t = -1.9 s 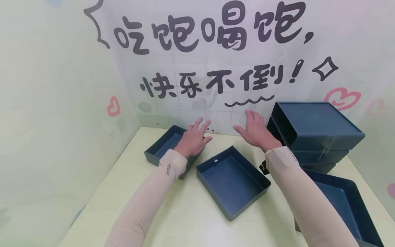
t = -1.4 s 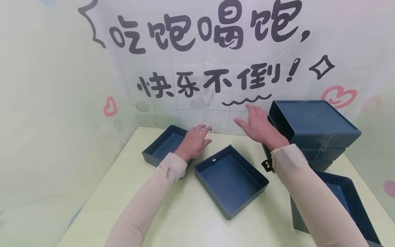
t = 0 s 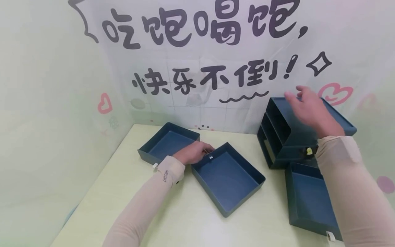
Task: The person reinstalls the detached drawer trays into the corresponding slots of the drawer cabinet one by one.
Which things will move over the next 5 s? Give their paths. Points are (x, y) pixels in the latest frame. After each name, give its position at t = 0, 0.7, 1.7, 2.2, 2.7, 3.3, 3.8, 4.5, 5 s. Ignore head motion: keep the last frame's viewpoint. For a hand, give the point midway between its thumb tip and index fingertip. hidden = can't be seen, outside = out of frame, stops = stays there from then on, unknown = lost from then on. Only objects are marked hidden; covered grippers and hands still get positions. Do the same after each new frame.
dark blue drawer tray with white pull tab: (228, 178) (228, 179) (229, 184) (229, 184) (229, 184) (228, 184) (228, 180) (230, 171) (231, 166)
left hand: (204, 152) (203, 155) (203, 162) (202, 163) (202, 163) (201, 162) (200, 161) (201, 156) (201, 155)
right hand: (286, 87) (330, 96) (341, 120) stops

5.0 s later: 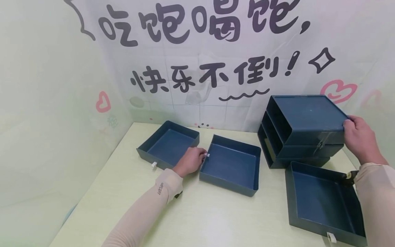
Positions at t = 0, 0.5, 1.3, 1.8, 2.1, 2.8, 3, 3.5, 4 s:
dark blue drawer tray with white pull tab: (230, 165) (231, 163) (235, 160) (238, 157) (240, 154) (240, 151) (240, 152) (243, 151) (245, 151)
left hand: (201, 154) (201, 154) (205, 152) (206, 153) (207, 152) (208, 149) (208, 149) (211, 148) (213, 149)

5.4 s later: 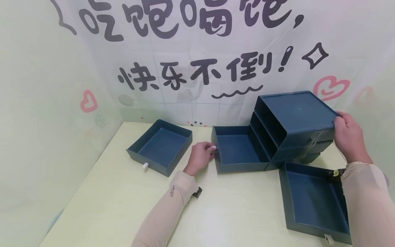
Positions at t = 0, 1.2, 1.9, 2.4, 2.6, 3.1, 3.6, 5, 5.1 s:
dark blue drawer tray with white pull tab: (240, 149) (243, 150) (245, 150) (246, 150) (247, 150) (247, 149) (249, 149) stops
left hand: (210, 147) (216, 153) (220, 153) (222, 152) (223, 152) (225, 150) (228, 150) (233, 148) (233, 148)

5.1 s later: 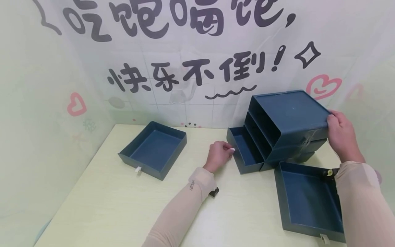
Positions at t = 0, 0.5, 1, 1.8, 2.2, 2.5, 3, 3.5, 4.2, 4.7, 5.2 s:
dark blue drawer tray with white pull tab: (246, 149) (247, 149) (247, 149) (249, 149) (250, 149) (250, 149) (251, 149) stops
left hand: (228, 149) (230, 151) (231, 151) (235, 149) (236, 148) (237, 148) (239, 148) (241, 147) (244, 148) (245, 148) (243, 146)

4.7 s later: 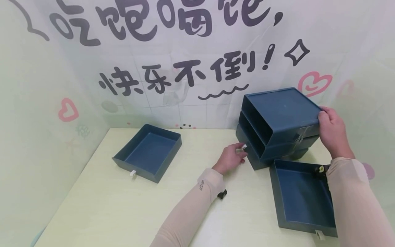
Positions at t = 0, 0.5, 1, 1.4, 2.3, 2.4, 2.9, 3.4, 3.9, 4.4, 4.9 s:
left hand: (239, 148) (237, 145) (228, 140) (220, 140) (189, 140) (187, 140) (169, 141) (151, 148) (137, 158) (127, 171) (127, 174)

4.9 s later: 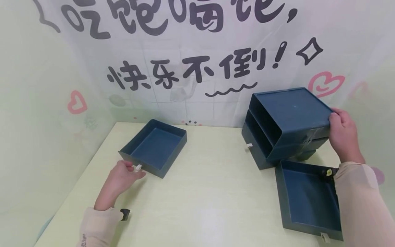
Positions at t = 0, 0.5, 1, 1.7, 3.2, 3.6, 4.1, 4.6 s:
dark blue drawer tray with white pull tab: (154, 148) (154, 148) (154, 147) (155, 147) (156, 145) (159, 145) (162, 145) (166, 146)
left hand: (133, 169) (134, 169) (136, 172) (135, 168) (136, 162) (137, 162) (138, 159) (138, 159)

